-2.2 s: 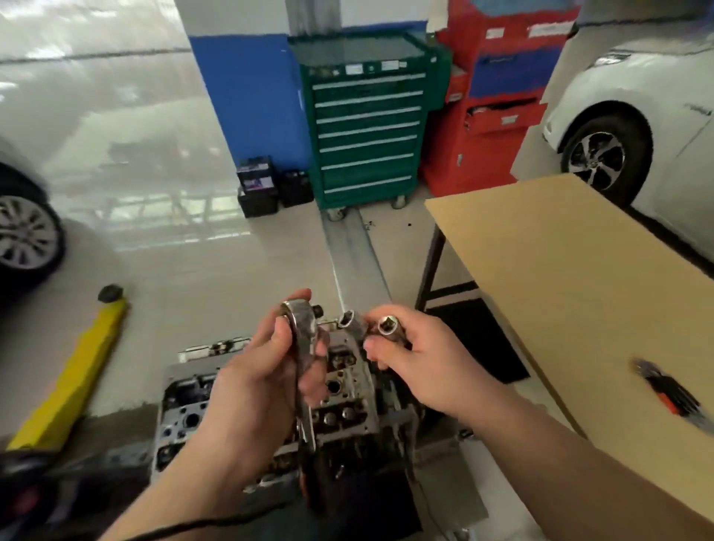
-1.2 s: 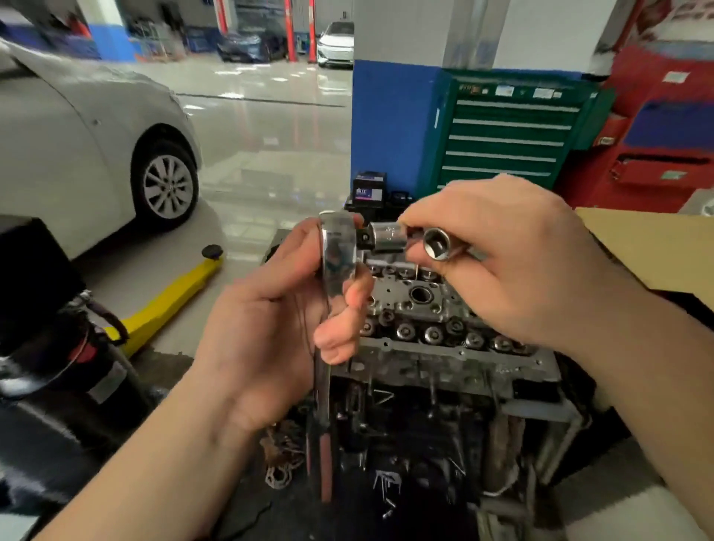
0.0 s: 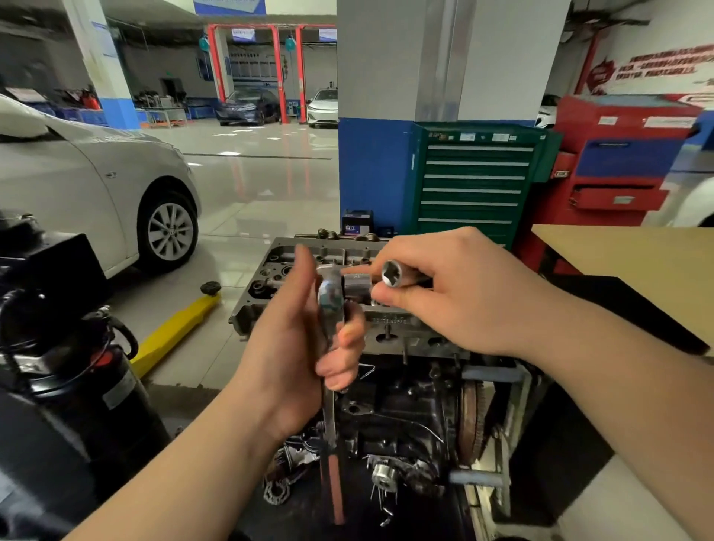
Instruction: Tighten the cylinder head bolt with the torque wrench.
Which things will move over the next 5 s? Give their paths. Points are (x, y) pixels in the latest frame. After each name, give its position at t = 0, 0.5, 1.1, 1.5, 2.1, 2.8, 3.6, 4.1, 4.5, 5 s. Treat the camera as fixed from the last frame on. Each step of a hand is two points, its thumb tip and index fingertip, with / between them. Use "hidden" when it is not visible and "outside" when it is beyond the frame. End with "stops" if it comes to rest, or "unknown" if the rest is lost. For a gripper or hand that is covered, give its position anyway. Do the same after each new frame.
ratchet wrench with red and black handle: (330, 396) (313, 359) (323, 324) (333, 312) (311, 273) (314, 280) (352, 205) (370, 202) (374, 203) (408, 201)
chrome extension bar: (361, 286) (365, 249) (393, 220) (402, 217) (393, 238) (392, 231) (425, 210) (434, 208) (433, 207) (434, 217)
chrome socket with black bit: (394, 273) (428, 242) (457, 222) (459, 215) (448, 254) (450, 239) (414, 272) (422, 269) stops
left hand: (320, 253)/(379, 284) (307, 230)/(316, 266) (349, 193)/(340, 230) (354, 199)/(354, 231) (361, 216)/(346, 231) (365, 223)/(336, 238) (444, 141)/(439, 165) (455, 137)/(453, 157) stops
right hand: (376, 290)/(385, 287) (422, 247)/(415, 250) (446, 223)/(439, 214) (453, 216)/(447, 211) (433, 255)/(430, 270) (428, 250)/(423, 247) (400, 253)/(410, 259) (410, 246)/(417, 251) (409, 248)/(417, 254) (413, 250)/(421, 257)

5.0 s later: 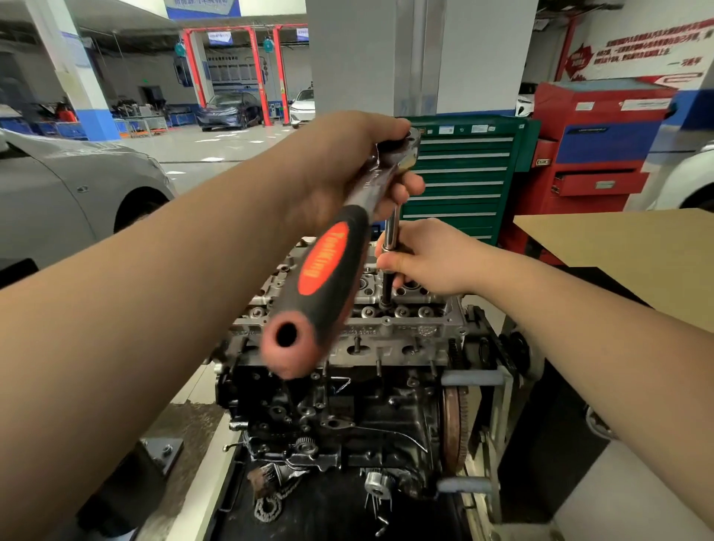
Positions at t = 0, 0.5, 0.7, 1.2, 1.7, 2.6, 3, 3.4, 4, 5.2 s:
ratchet wrench with red and black handle: (359, 206) (425, 213) (427, 199) (423, 152) (420, 151) (464, 148) (493, 148) (530, 158) (517, 152) (520, 153)
chrome extension bar: (392, 221) (386, 231) (384, 228) (394, 214) (390, 221) (385, 201) stops
left hand: (402, 132)/(407, 157) (409, 142)/(411, 166) (401, 133)/(404, 163) (417, 116)/(431, 163) (407, 194)/(392, 188) (415, 175)/(399, 193) (417, 185)/(414, 197) (412, 174)/(413, 188) (417, 188)/(396, 207) (408, 176)/(412, 200)
right hand: (376, 256)/(385, 263) (409, 251)/(414, 255) (430, 115)/(420, 141) (435, 171)/(439, 169) (415, 178)/(411, 159) (405, 121)/(384, 142) (416, 120)/(393, 139) (419, 135)/(416, 156) (414, 131)/(407, 155) (424, 126)/(404, 141)

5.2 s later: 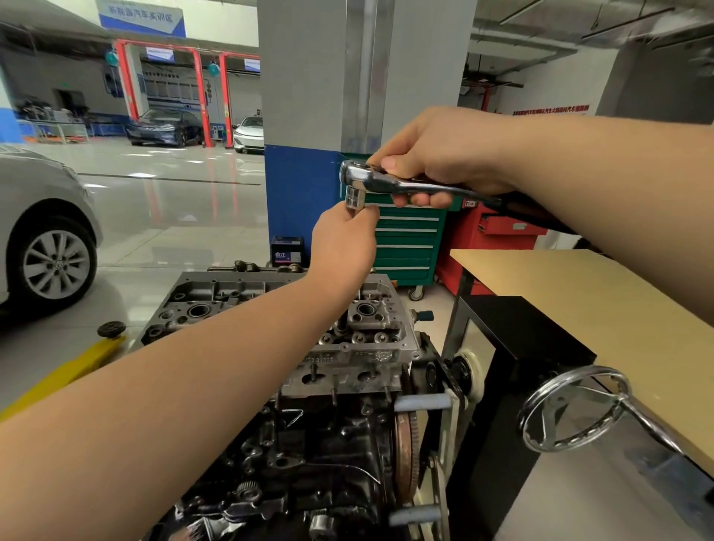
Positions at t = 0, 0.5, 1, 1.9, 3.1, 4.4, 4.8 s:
ratchet wrench with red and black handle: (469, 195) (430, 175) (469, 173) (484, 184) hidden (462, 311) (462, 311)
chrome extension bar: (351, 229) (351, 235) (338, 212) (361, 231) (360, 234) (346, 227) (359, 233)
chrome socket with black bit: (341, 319) (343, 307) (345, 306) (348, 305) (350, 304) hidden hidden
left hand: (370, 208)/(375, 230) (381, 233)/(349, 231) (355, 223)/(355, 232) (392, 226)/(355, 228) (393, 224)/(361, 232) (351, 272)/(350, 253) (350, 278)/(354, 255)
right hand: (387, 164)/(368, 175) (347, 171)/(347, 181) (328, 163)/(361, 174) (371, 141)/(378, 172) (461, 289)/(457, 265) (333, 307)/(329, 290) (336, 310)/(336, 298)

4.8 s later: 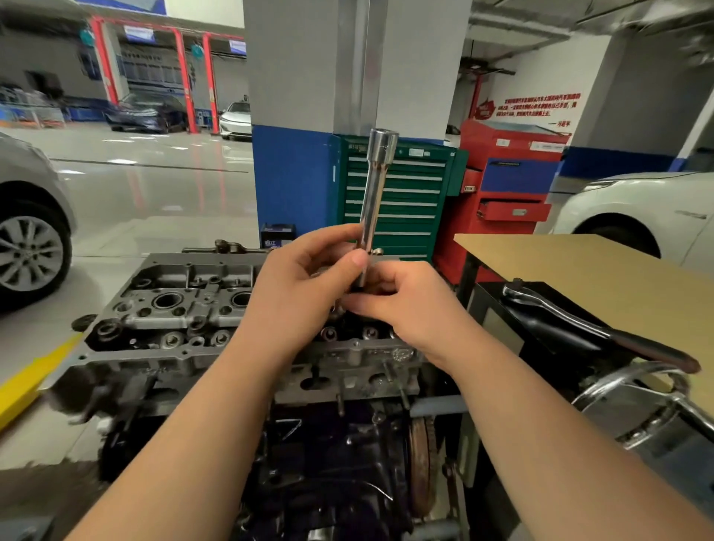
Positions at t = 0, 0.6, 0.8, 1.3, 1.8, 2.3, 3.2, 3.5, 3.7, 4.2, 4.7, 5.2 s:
chrome extension bar: (374, 199) (356, 196) (358, 196) (364, 196) (370, 197) (358, 198) (360, 198) (357, 200) (367, 202) (360, 200) stops
left hand: (363, 256)/(368, 226) (358, 264)/(359, 238) (373, 276)/(352, 237) (356, 273)/(370, 249) (374, 268)/(367, 238) (370, 271)/(360, 246) (364, 273)/(355, 249) (376, 275)/(351, 255) (364, 274)/(360, 254) (362, 271)/(357, 255) (364, 273)/(364, 251) (359, 271)/(367, 255)
right hand: (343, 299)/(342, 283) (350, 177)/(333, 129) (340, 176)/(340, 131) (342, 170)/(377, 157) (339, 166)/(381, 150) (360, 184)/(353, 160) (344, 183)/(350, 182) (346, 194)/(358, 182) (349, 198)/(346, 192) (351, 205)/(343, 194) stops

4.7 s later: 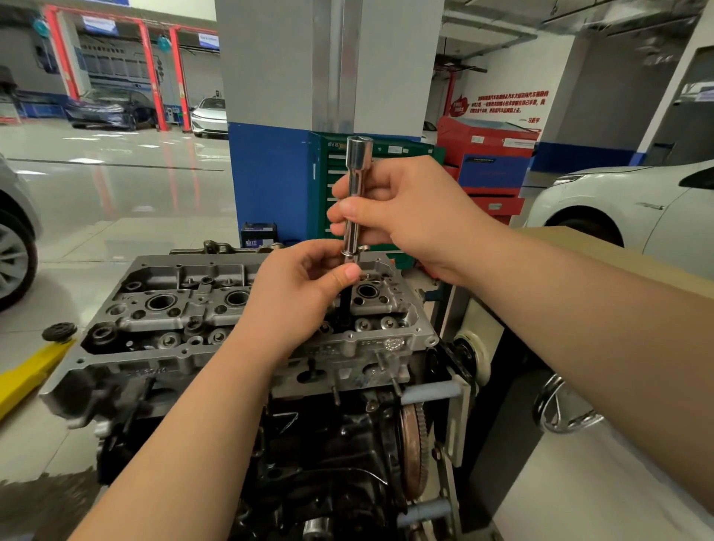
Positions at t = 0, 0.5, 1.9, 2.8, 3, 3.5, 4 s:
chrome socket with black bit: (347, 290) (345, 288) (344, 290) (346, 274) (345, 287) stops
left hand: (356, 268)/(354, 247) (351, 267)/(357, 251) (358, 264)/(350, 249) (371, 269)/(342, 259) (357, 267)/(349, 252) (368, 270)/(351, 260) (368, 266)/(351, 255)
right hand: (342, 211)/(338, 196) (343, 207)/(337, 192) (337, 192)/(341, 189) (331, 212)/(348, 211) (346, 198)/(335, 184) (334, 195)/(343, 190) (324, 200)/(345, 200)

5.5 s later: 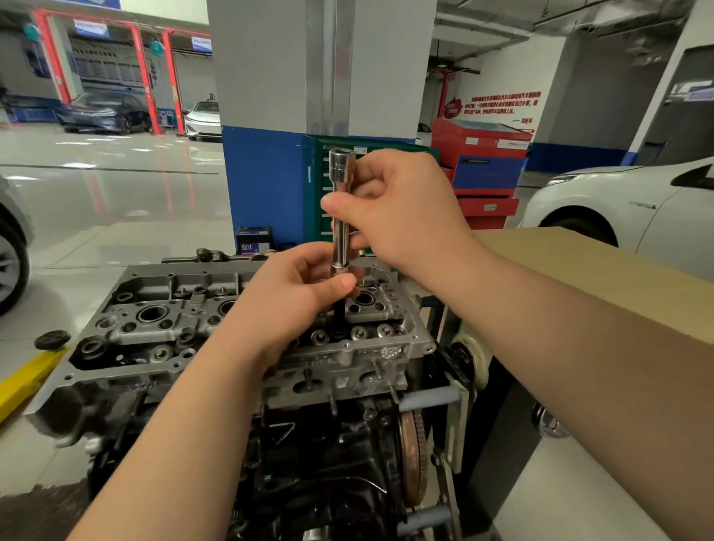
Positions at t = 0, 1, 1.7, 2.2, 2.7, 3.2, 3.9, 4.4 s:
chrome extension bar: (340, 210) (345, 210) (343, 211) (345, 212) (342, 209) (351, 211) stops
left hand: (356, 282)/(358, 261) (362, 281)/(350, 278) (351, 278)/(354, 263) (357, 289)/(360, 273) (354, 277)/(342, 262) (361, 264)/(360, 249) (355, 260)/(369, 248) (355, 264)/(371, 251)
right hand: (328, 202)/(339, 199) (337, 231)/(320, 209) (327, 217)/(337, 208) (330, 219)/(333, 208) (339, 211)/(326, 190) (342, 208)/(333, 183) (491, 238)/(495, 237) (488, 295)/(491, 280)

